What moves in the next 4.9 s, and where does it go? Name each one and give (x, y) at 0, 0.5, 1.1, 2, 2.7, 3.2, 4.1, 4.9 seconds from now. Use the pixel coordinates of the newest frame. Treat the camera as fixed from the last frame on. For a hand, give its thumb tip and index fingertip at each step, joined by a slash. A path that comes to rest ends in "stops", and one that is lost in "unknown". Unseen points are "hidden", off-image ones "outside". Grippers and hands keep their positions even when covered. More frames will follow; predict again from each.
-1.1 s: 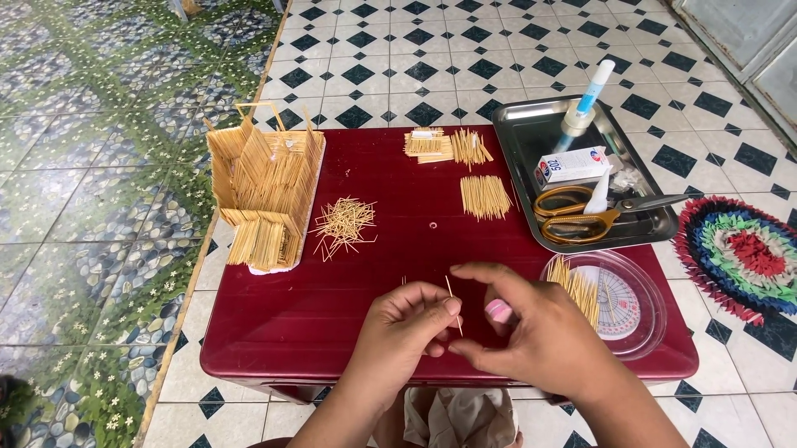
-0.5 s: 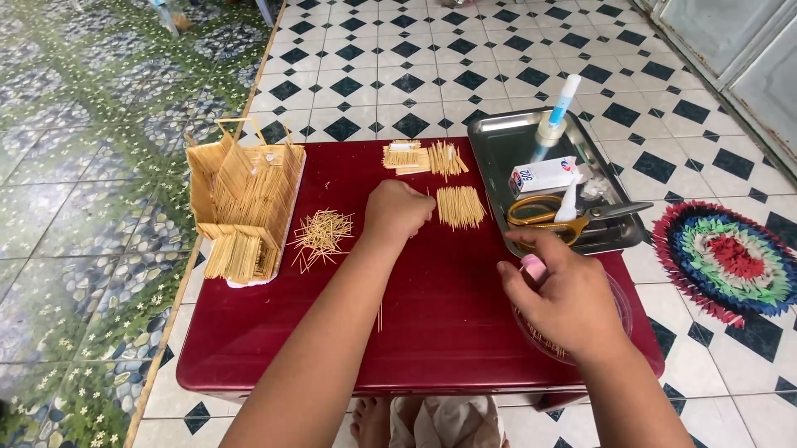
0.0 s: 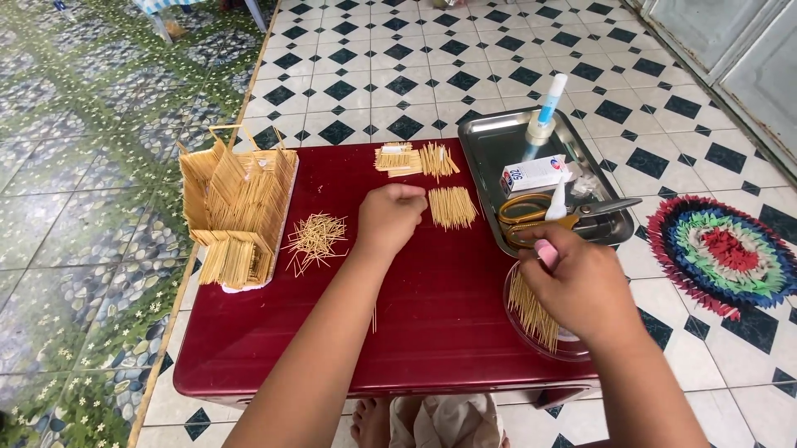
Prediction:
pink nail clipper: (547, 254) (564, 286) (558, 285) (456, 302) (439, 312) (440, 303) (441, 306) (460, 282)
wooden toothpick: hidden hidden hidden (405, 291) (423, 302) stops
left hand: (419, 200)/(426, 193) (377, 288)/(389, 280) (396, 299)/(408, 296) (405, 309)/(415, 296) (425, 325)/(423, 322) (423, 324)/(423, 323) (424, 326)/(423, 327) (422, 322)/(425, 320)
right hand: (527, 258)/(524, 241) (528, 299)/(570, 314) (544, 305)/(574, 310) (445, 288)/(437, 307) (433, 319)/(433, 332) (430, 313)/(421, 316) (429, 313)/(420, 319) (447, 282)/(453, 310)

